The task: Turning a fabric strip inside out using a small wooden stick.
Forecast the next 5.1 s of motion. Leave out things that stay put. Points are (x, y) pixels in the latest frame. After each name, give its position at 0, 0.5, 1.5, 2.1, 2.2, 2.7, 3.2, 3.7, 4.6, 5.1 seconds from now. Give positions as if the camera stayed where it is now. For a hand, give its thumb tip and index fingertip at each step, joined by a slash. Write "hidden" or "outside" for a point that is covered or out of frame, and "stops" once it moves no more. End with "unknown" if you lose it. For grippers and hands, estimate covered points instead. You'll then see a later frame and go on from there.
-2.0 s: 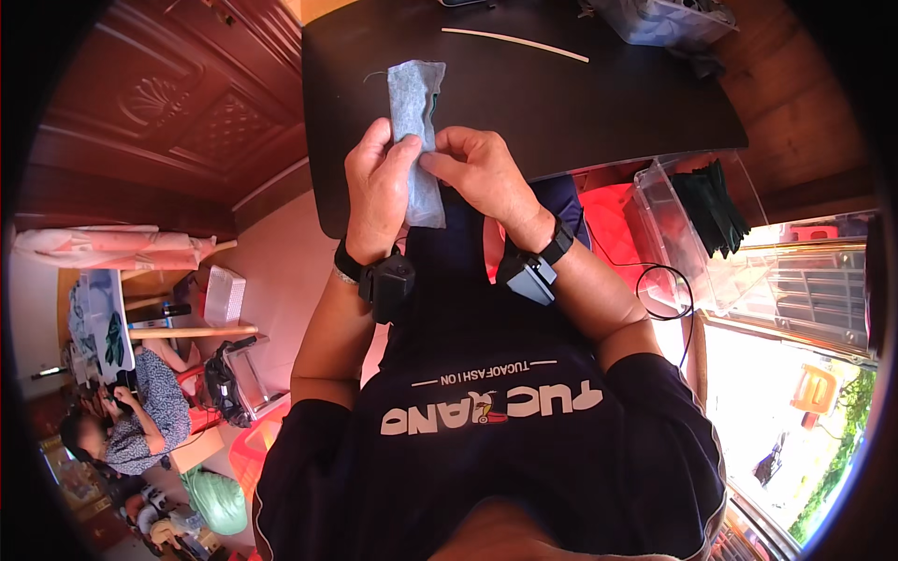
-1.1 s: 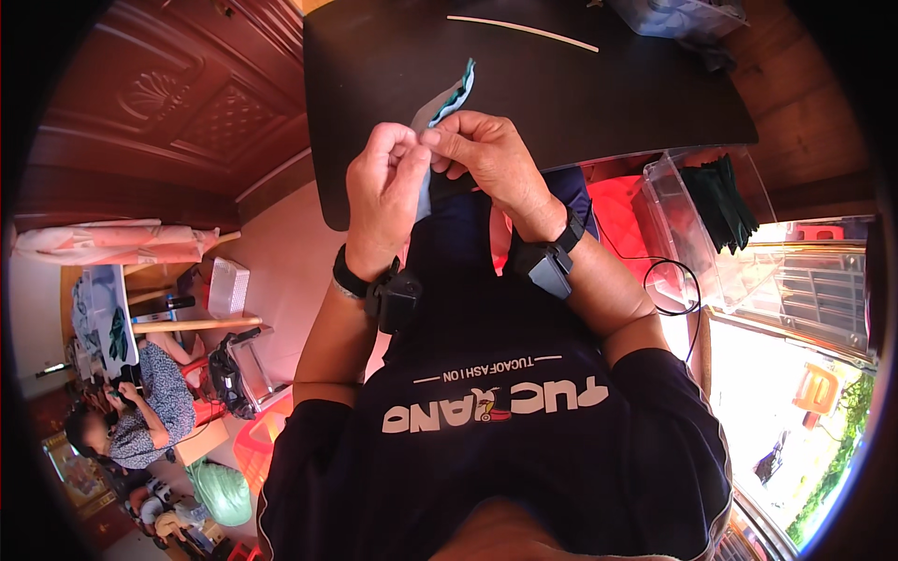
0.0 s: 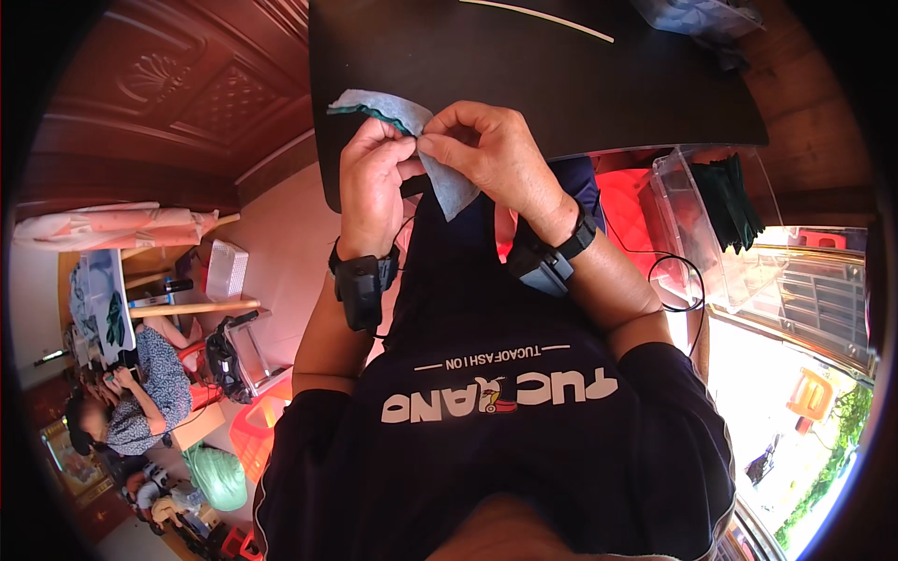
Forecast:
gray and dark green fabric strip: (415, 126) (417, 142) (417, 158) (413, 150) (413, 148) (404, 135) (411, 131) (412, 105) (443, 115) (446, 121)
left hand: (405, 137)/(408, 139) (407, 155)/(414, 157) (404, 163)/(409, 171) (397, 147)/(397, 148) (399, 148)/(400, 147) (384, 139)/(389, 142) (406, 151)/(409, 150) (412, 144)/(413, 139) (442, 135)/(457, 130) (444, 158)/(446, 163)
right hand: (427, 144)/(434, 139) (431, 153)/(433, 149) (430, 158)/(427, 155) (428, 168)/(410, 150) (431, 165)/(411, 147) (444, 153)/(445, 83) (456, 149)/(438, 77) (512, 130)/(455, 60) (457, 120)/(466, 58) (442, 235)/(438, 81)

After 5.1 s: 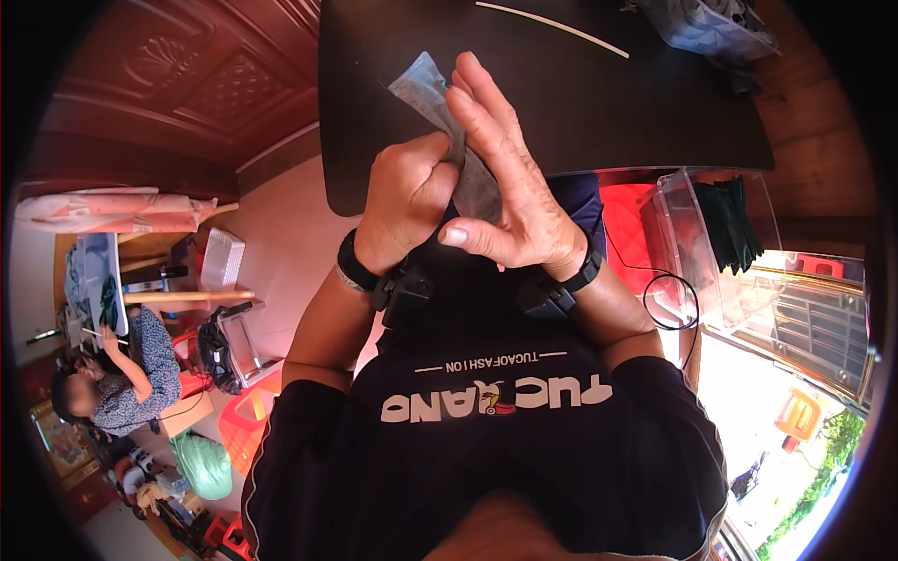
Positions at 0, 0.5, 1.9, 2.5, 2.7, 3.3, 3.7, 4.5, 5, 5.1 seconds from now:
gray and dark green fabric strip: (453, 129) (459, 134) (442, 148) (461, 141) (466, 172) (456, 192) (452, 176) (444, 182) (444, 172) (449, 171)
left hand: (449, 166)/(450, 170) (472, 181)/(464, 182) (414, 143)/(448, 128) (479, 177)/(497, 168) (446, 170)/(480, 160) (436, 170)/(450, 168) (433, 182)/(442, 180) (431, 184)/(455, 149) (444, 184)/(441, 177) (448, 187)/(443, 182)
right hand: (444, 247)/(450, 90) (472, 223)/(465, 77) (531, 160)/(496, 50) (464, 180)/(493, 64) (462, 175)/(473, 64) (464, 198)/(434, 104) (464, 173)/(433, 143) (460, 186)/(431, 146) (463, 175)/(435, 158) (469, 173)/(438, 161)

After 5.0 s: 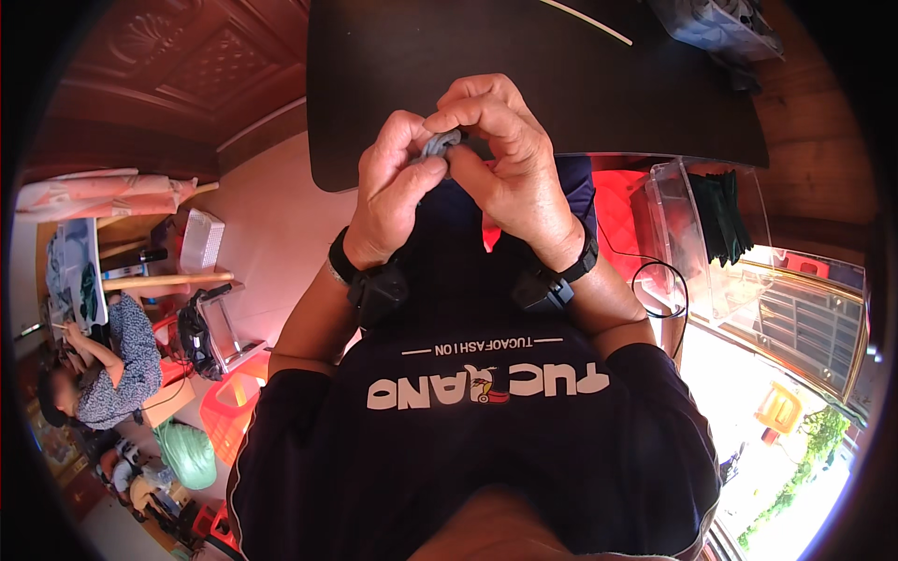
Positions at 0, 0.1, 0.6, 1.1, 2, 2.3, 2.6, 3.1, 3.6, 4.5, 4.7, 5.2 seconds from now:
gray and dark green fabric strip: (441, 146) (446, 146) (435, 131) (434, 133) (435, 153) (428, 145) (423, 147) (450, 149) (433, 153) (449, 155) (465, 164) (440, 171)
left hand: (440, 159)/(437, 151) (444, 163)/(438, 157) (426, 143)/(418, 132) (425, 143)/(421, 138) (428, 165)/(421, 140) (413, 147)/(411, 136) (406, 143)/(414, 128) (438, 160)/(432, 151) (419, 148)/(415, 139) (444, 171)/(432, 148) (453, 191)/(445, 171) (445, 184)/(427, 155)
right hand: (461, 150)/(434, 130) (466, 149)/(436, 133) (448, 136)/(442, 106) (444, 140)/(449, 122) (446, 159)/(461, 149) (431, 166)/(433, 135) (438, 163)/(432, 131) (457, 150)/(468, 137) (457, 153)/(454, 139) (466, 158)/(480, 147) (473, 158)/(491, 148) (463, 165)/(478, 156)

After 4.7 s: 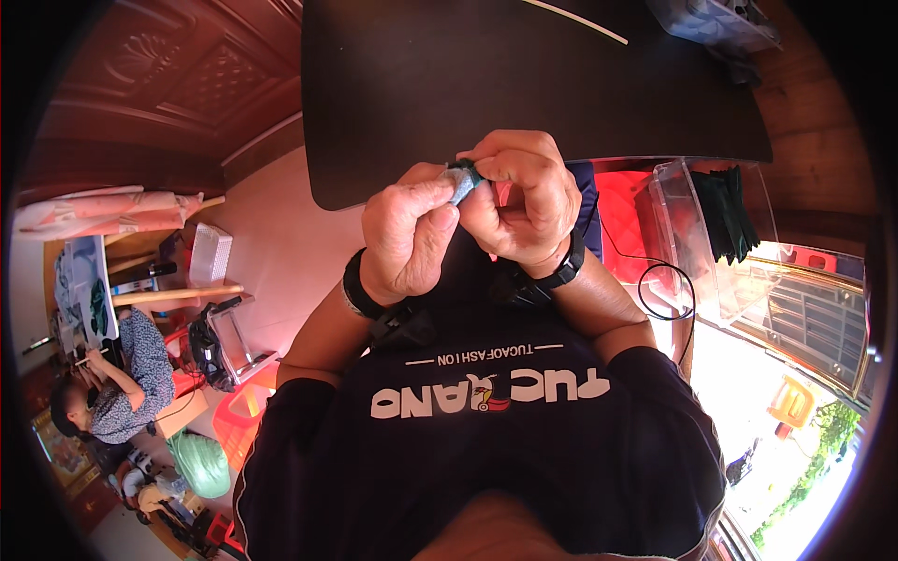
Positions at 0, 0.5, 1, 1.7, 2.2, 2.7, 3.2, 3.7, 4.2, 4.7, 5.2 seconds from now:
gray and dark green fabric strip: (460, 181) (436, 189) (411, 197) (413, 220) (412, 195) (427, 174) (447, 159) (452, 149) (460, 159) (465, 158) (431, 177)
left hand: (450, 209)/(441, 189) (442, 201)/(422, 174) (419, 202)/(402, 185) (418, 218)/(419, 210) (412, 194)/(409, 183) (418, 190)/(411, 174) (420, 165)/(426, 161) (435, 142)/(466, 140) (442, 164)/(471, 140) (451, 169)/(443, 140) (420, 162)/(407, 151)
right hand: (468, 174)/(485, 165) (458, 182)/(472, 173) (438, 209)/(445, 203) (439, 213)/(431, 207) (448, 190)/(443, 179) (444, 177)/(444, 160) (464, 159)/(470, 153) (451, 159)/(464, 159) (455, 157)/(471, 150) (475, 147)/(492, 132) (450, 184)/(448, 161)

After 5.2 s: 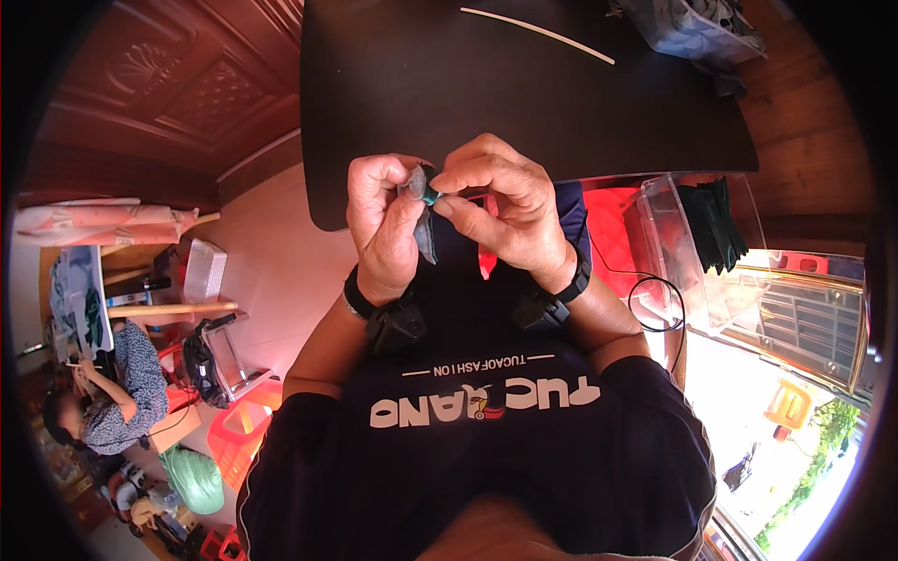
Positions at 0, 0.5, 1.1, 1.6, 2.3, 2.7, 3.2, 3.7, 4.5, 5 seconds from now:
gray and dark green fabric strip: (424, 199) (442, 196) (440, 202) (444, 210) (422, 204) (431, 205) (432, 196) (432, 209) (433, 204) (430, 194)
left hand: (414, 185)/(401, 174) (431, 203)/(424, 195) (429, 196)/(423, 186) (435, 206)/(430, 199) (409, 193)/(402, 183) (417, 197)/(414, 184) (423, 202)/(415, 187) (418, 201)/(414, 183) (416, 199)/(416, 183) (419, 187)/(413, 178)
right hand: (442, 206)/(441, 184) (452, 187)/(461, 175) (455, 194)/(453, 173) (462, 192)/(460, 179) (432, 204)/(436, 186) (443, 204)/(454, 188) (449, 194)/(455, 183) (447, 202)/(454, 189) (449, 201)/(457, 187) (453, 191)/(453, 179)

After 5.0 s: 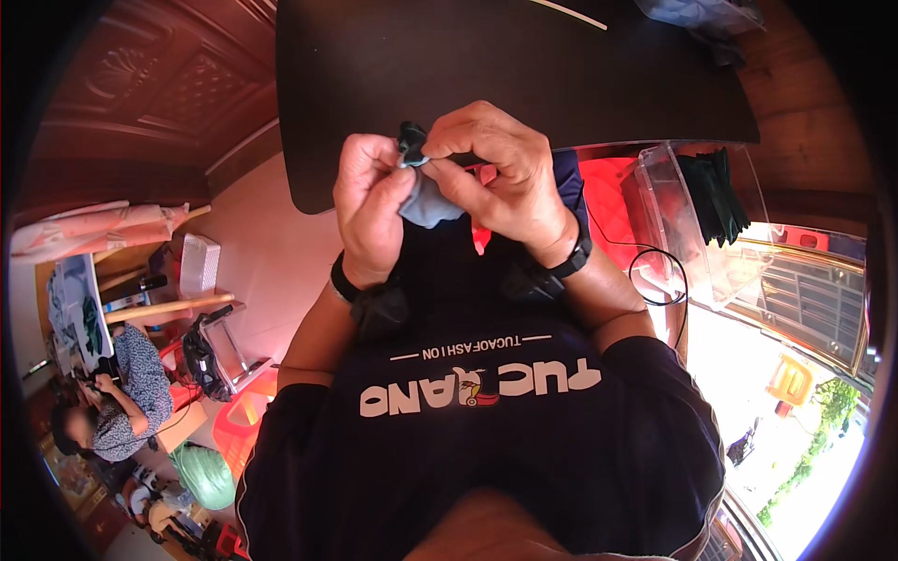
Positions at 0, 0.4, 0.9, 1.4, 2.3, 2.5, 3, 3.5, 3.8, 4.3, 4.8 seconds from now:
gray and dark green fabric strip: (417, 171) (407, 188) (416, 152) (424, 153) outside outside (331, 11) (377, 5) (370, 15) (395, 18) (402, 21)
left hand: (405, 165)/(399, 155) (387, 168)/(401, 161) (425, 152)/(423, 120) (403, 169)/(407, 162) (335, 4)/outside (376, 3)/(398, 3) (324, 4)/(343, 7) (385, 7)/(395, 7) (362, 13)/(378, 18) (387, 10)/(387, 20) (395, 12)/(388, 0)
right hand: (441, 167)/(440, 154) (440, 171)/(431, 156) (453, 151)/(455, 139) (457, 120)/(458, 123) outside outside/(425, 5) (393, 43)/(408, 64) (397, 41)/(410, 39) (395, 48)/(405, 52) (400, 20)/(406, 6) (408, 16)/(410, 4)

